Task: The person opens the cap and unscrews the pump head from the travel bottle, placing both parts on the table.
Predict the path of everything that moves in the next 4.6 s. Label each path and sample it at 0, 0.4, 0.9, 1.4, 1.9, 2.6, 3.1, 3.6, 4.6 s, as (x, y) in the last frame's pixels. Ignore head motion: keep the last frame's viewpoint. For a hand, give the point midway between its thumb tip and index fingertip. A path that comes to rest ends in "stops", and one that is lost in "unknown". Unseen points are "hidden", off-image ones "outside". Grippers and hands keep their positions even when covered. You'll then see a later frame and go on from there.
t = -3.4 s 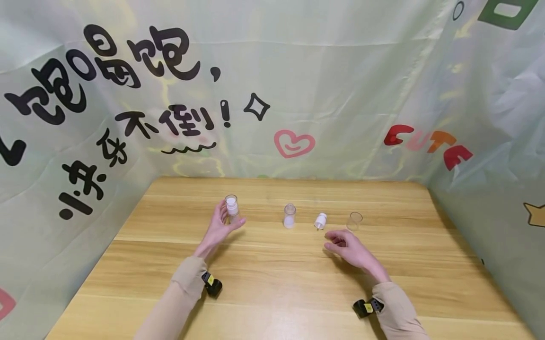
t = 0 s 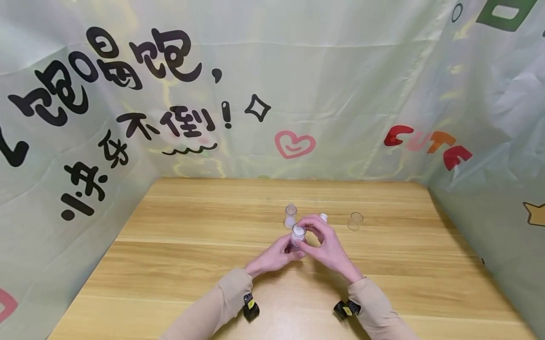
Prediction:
clear plastic cap: (298, 231) (298, 231) (298, 232) (301, 228) (306, 223) (319, 224) (332, 234) (354, 247) (361, 241)
right hand: (302, 236) (301, 236) (301, 236) (303, 233) (309, 226) (322, 227) (337, 237) (359, 247) (368, 245)

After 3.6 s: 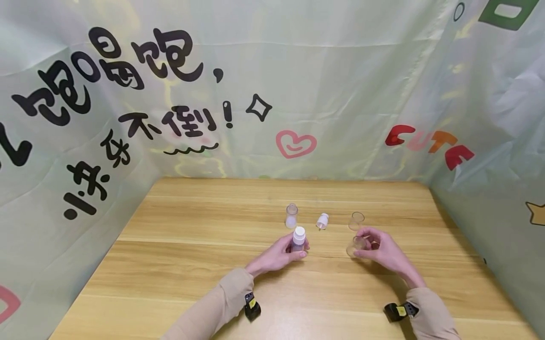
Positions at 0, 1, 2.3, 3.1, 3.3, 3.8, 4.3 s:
clear plastic cap: (355, 246) (362, 241) stops
right hand: (360, 247) (369, 245) (309, 239) (302, 238) stops

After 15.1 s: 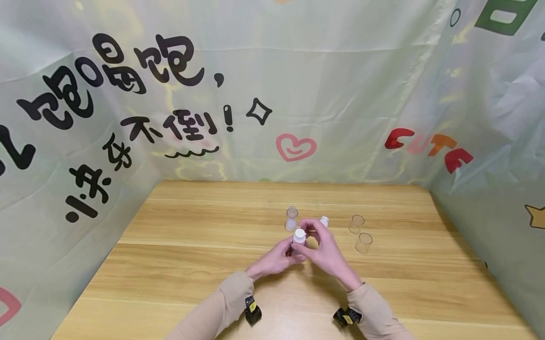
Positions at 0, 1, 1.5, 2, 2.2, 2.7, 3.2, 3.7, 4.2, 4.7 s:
white pump head: (299, 237) (300, 235) (302, 231) (307, 228) (310, 231) (318, 240) (325, 248) stops
right hand: (300, 238) (302, 237) (305, 233) (310, 229) (314, 231) (321, 240) (329, 249) (329, 251) (332, 246) (334, 246)

